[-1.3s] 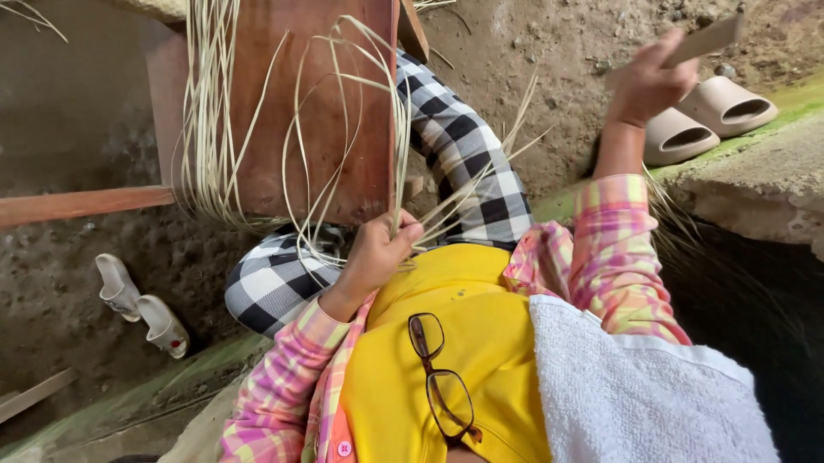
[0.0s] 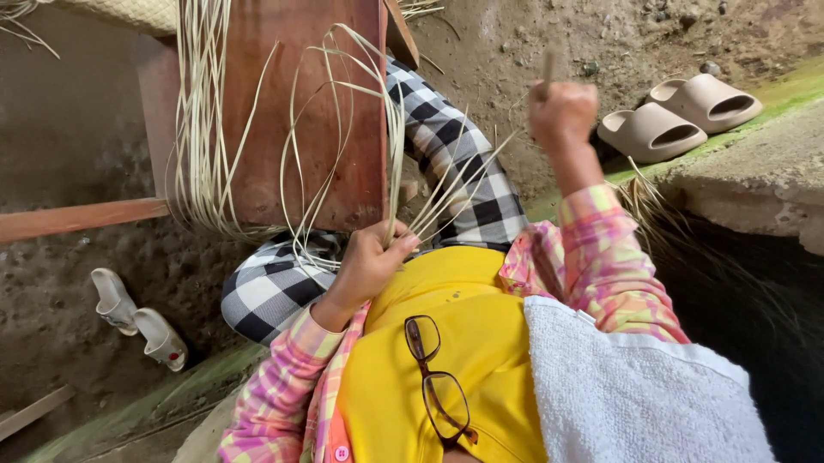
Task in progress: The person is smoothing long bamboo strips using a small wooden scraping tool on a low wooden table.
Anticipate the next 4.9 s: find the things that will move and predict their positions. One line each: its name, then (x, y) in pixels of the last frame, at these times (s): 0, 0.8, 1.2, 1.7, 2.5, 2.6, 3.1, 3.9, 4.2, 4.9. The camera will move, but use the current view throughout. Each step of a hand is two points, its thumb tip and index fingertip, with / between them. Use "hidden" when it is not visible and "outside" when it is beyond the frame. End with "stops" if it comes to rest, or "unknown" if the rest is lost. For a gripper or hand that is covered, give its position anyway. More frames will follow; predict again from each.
flat wooden scraper: (547, 77) (467, 217) (560, 102) (604, 77) (478, 226) (469, 239) (628, 64) (424, 198) (533, 84) (426, 176)
small bunch of bamboo strips: (393, 180) (385, 184) (387, 190) (378, 192) (390, 191) (394, 193) (391, 194) (400, 191) (401, 201) (402, 193)
left hand: (414, 238)/(412, 248) (421, 207)/(411, 216) (426, 231)/(421, 237) (388, 246)/(384, 254) (426, 220)/(413, 227) (429, 221)/(417, 228) (414, 243)/(418, 251) (412, 227)/(402, 247) (413, 243)/(404, 259) (410, 215)/(397, 243)
right hand: (536, 85)/(545, 107) (439, 208)/(424, 206) (543, 85)/(538, 89) (588, 70)/(578, 81) (456, 223)/(437, 218) (437, 229)/(425, 221) (625, 43)/(628, 38) (416, 201)/(435, 209) (513, 77)/(531, 62) (418, 192)/(429, 207)

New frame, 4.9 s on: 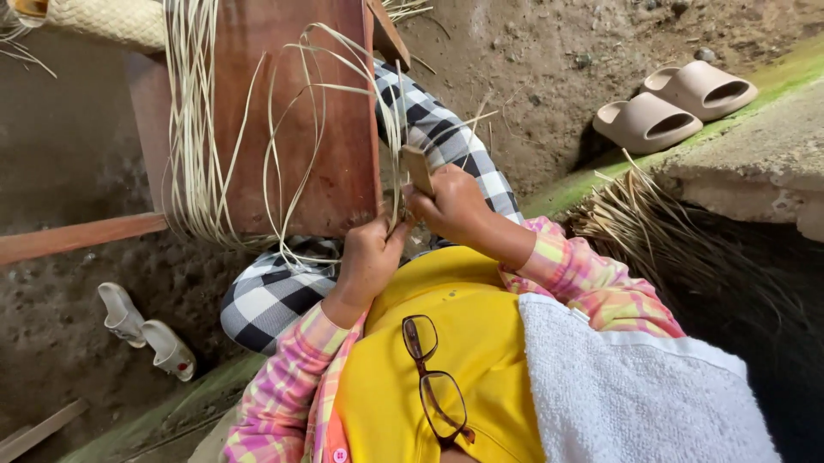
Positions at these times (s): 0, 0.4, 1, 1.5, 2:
flat wooden scraper: (418, 177) (479, 112) (590, 66) (557, 207) (511, 29)
small bunch of bamboo strips: (395, 195) (391, 206) (206, 88) (443, 68) (359, 125)
left hand: (405, 217)/(393, 246) (403, 256)/(397, 272) (260, 165)/(246, 182) (388, 94)/(389, 93) (273, 164)/(279, 161)
right hand: (412, 193)/(424, 208) (466, 112)/(479, 131) (577, 76)/(576, 92) (519, 182)/(516, 198) (492, 47)/(476, 45)

